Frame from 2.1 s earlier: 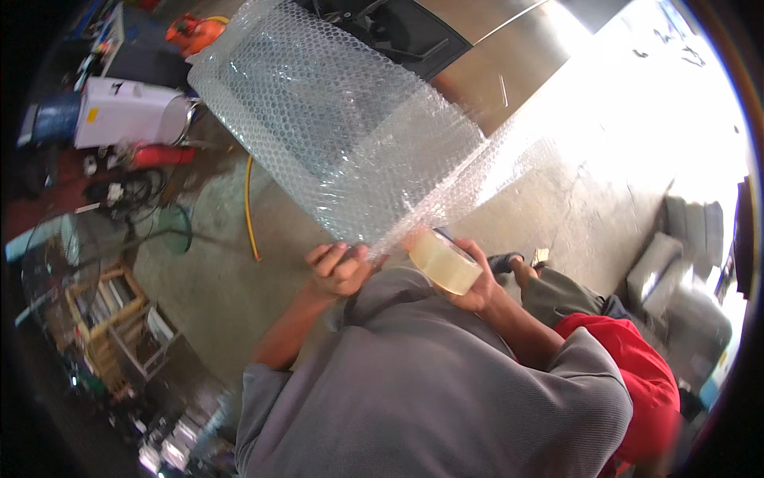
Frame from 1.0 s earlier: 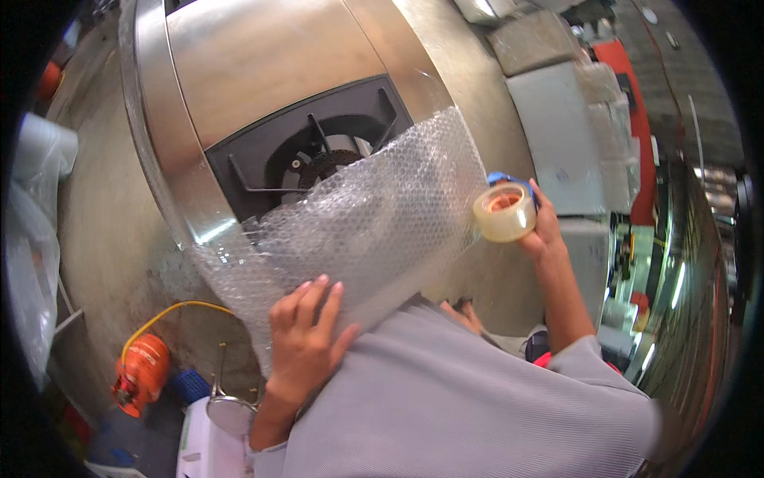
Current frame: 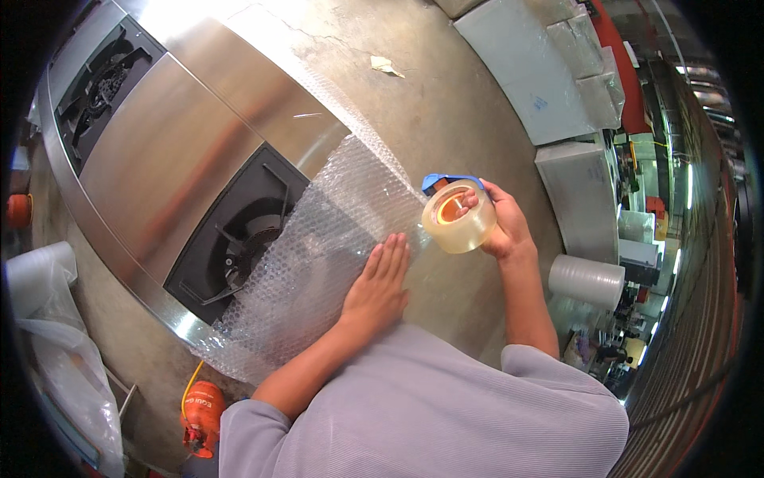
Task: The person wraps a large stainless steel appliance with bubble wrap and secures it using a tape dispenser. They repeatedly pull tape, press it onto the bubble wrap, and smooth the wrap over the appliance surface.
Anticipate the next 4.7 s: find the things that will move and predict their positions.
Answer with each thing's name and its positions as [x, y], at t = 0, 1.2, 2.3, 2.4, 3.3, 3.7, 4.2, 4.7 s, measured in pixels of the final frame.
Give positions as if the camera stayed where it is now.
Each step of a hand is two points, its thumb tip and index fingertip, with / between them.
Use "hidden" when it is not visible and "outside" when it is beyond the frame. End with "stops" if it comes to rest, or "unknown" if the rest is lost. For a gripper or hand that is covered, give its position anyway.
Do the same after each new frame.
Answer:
blue and orange tape dispenser with clear tape roll: [457, 213] [423, 248] [418, 333] [421, 372] [470, 304] [469, 217] [441, 114] [410, 34]
long sheet of bubble wrap: [322, 251] [315, 279] [292, 298] [303, 297] [351, 220] [348, 174] outside outside
left hand: [405, 291]/[404, 247] [369, 372]/[360, 320] [329, 351]/[321, 353] [327, 349]/[319, 351] [392, 275]/[368, 236] [339, 141]/[290, 122] [417, 45]/[393, 35] outside
right hand: [481, 181]/[472, 188] [459, 217]/[438, 222] [404, 292]/[406, 317] [407, 329]/[398, 339] [475, 287]/[472, 284] [469, 209]/[466, 203] [461, 159]/[459, 160] [404, 25]/[403, 25]

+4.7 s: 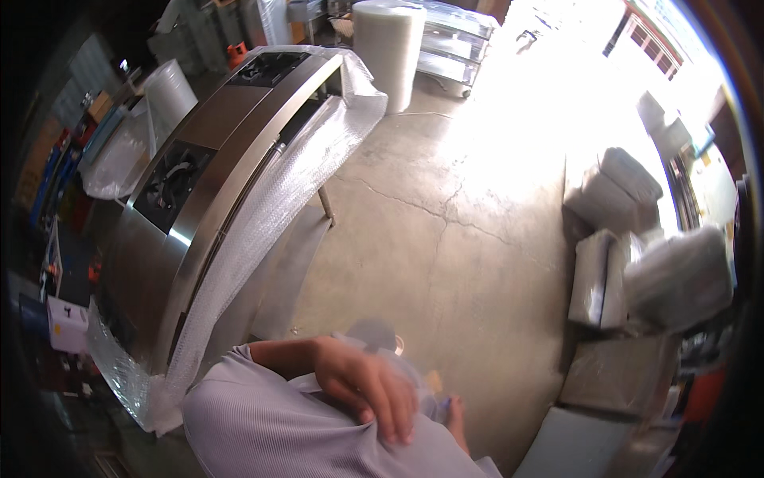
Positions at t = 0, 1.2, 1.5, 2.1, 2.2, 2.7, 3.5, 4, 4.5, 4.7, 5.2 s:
blue and orange tape dispenser with clear tape roll: [439, 404] [495, 152] [396, 48] [249, 98] [244, 110] [251, 104] stops
long sheet of bubble wrap: [251, 227] [251, 227] [251, 227] [251, 227] [326, 116] [328, 141] [325, 132] [333, 135] [339, 127] [337, 130] [324, 142]
left hand: [358, 423]/[386, 441] [400, 79]/[401, 82] [338, 169]/[343, 198] [363, 89]/[348, 105] [366, 72]/[345, 80] [336, 85]/[337, 87] [333, 97]/[330, 98] [363, 133]/[374, 157] [372, 122]/[375, 124] [369, 101]/[375, 110] [353, 105]/[349, 109]
right hand: [450, 393]/[455, 390] [491, 154]/[489, 153] [397, 50]/[393, 42] [266, 102]/[250, 101] [261, 114]/[244, 115] [303, 61]/[295, 61] [341, 69]/[336, 71] [340, 69]/[336, 71] [330, 79]/[325, 81] stops

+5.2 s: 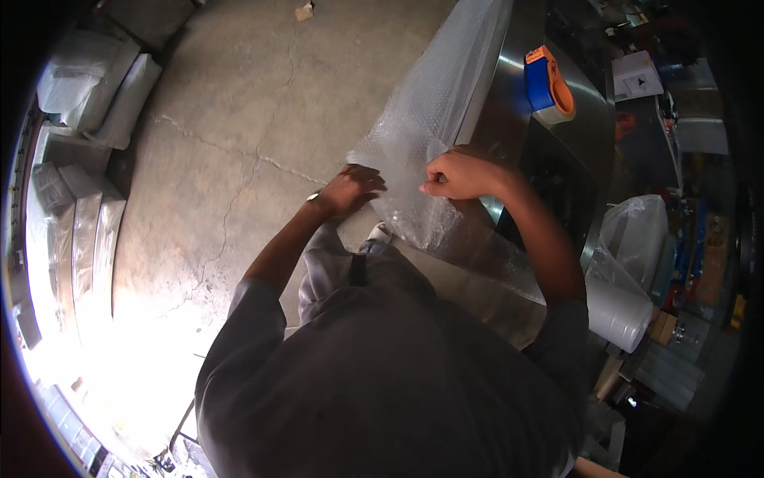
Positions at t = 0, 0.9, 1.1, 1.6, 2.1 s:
left hand: [374, 199]/[382, 189] [387, 215]/[397, 206] [408, 209]/[420, 200] [358, 162]/[357, 169] [356, 163]/[343, 148]
right hand: [426, 190]/[443, 187] [377, 249]/[381, 238] [404, 248]/[415, 246] [419, 241]/[424, 237] [393, 225]/[400, 207]

